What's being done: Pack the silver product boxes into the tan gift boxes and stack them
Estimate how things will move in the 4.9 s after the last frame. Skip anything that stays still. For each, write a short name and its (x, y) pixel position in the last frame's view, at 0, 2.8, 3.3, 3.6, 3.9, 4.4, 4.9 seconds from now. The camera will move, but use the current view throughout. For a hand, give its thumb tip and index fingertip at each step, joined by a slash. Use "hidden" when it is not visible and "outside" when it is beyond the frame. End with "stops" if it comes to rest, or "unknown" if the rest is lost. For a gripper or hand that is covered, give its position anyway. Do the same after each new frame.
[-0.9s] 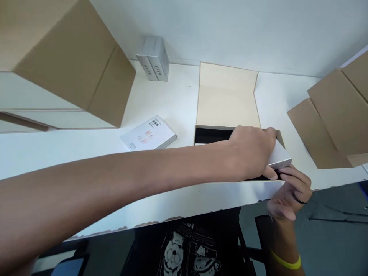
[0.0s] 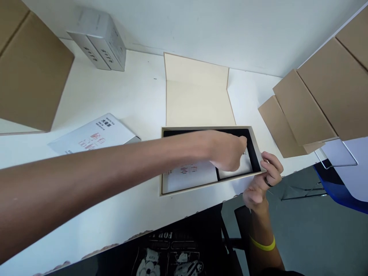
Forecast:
tan gift box: (208, 153) (221, 157) (220, 151) (218, 151) (218, 149) (219, 151) (228, 165)
silver product box: (95, 138) hidden (241, 160) (241, 160) (241, 160) (241, 160) hidden
right hand: (256, 202)/(258, 162) (269, 198)/(264, 165) (268, 197)/(262, 165) (265, 193)/(262, 166) (266, 191)/(262, 165) (294, 200)/(279, 168) (280, 191)/(275, 182)

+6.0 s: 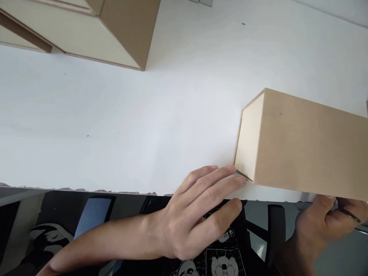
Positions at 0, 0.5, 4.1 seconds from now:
left hand: (227, 201)/(232, 206) (225, 190)/(230, 169) (262, 182)/(249, 153)
right hand: (322, 192)/(336, 183) (314, 188)/(330, 179) outside

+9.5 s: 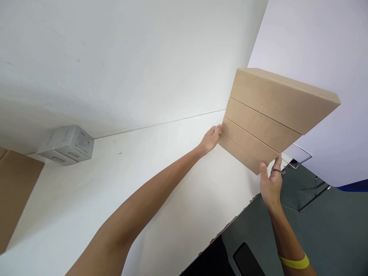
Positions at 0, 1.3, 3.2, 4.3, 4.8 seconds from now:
stack of tan gift boxes: (256, 136) (258, 137) (221, 100) (221, 101) (222, 104)
tan gift box: (282, 96) (282, 98) (213, 76) (216, 72) (219, 69)
left hand: (220, 124)/(224, 130) (223, 134)/(222, 133) (206, 122)/(204, 116) (205, 120)/(201, 116) (211, 104)/(197, 90)
right hand: (262, 163)/(278, 155) (259, 163)/(265, 155) unknown

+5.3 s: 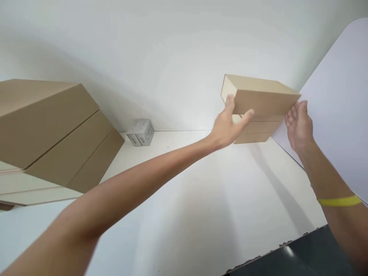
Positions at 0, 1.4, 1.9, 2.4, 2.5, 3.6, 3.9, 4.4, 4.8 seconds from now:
tan gift box: (259, 96) (190, 216) (165, 247) (181, 216) (182, 217) (176, 219) (196, 210) (195, 211) (198, 207)
left hand: (248, 113)/(240, 95) outside outside outside/(122, 275) outside outside outside outside outside
right hand: (308, 99)/(291, 97) (209, 257)/(237, 244) unknown

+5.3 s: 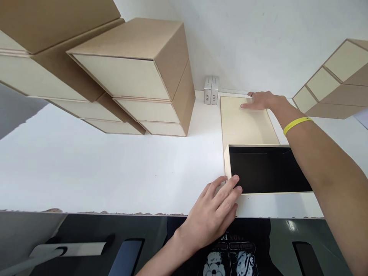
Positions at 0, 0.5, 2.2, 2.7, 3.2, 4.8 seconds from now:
tan gift box: (266, 161) (268, 164) (267, 164) (267, 165) (266, 164) (244, 177)
silver product box: hidden hidden hidden hidden (248, 116) (224, 137)
left hand: (232, 203)/(239, 190) (232, 204)/(239, 191) (231, 202)/(239, 191) (231, 201)/(238, 190) (228, 200)/(239, 192) (236, 141)/(216, 118)
right hand: (239, 107)/(249, 95) (253, 117)/(258, 98) unknown

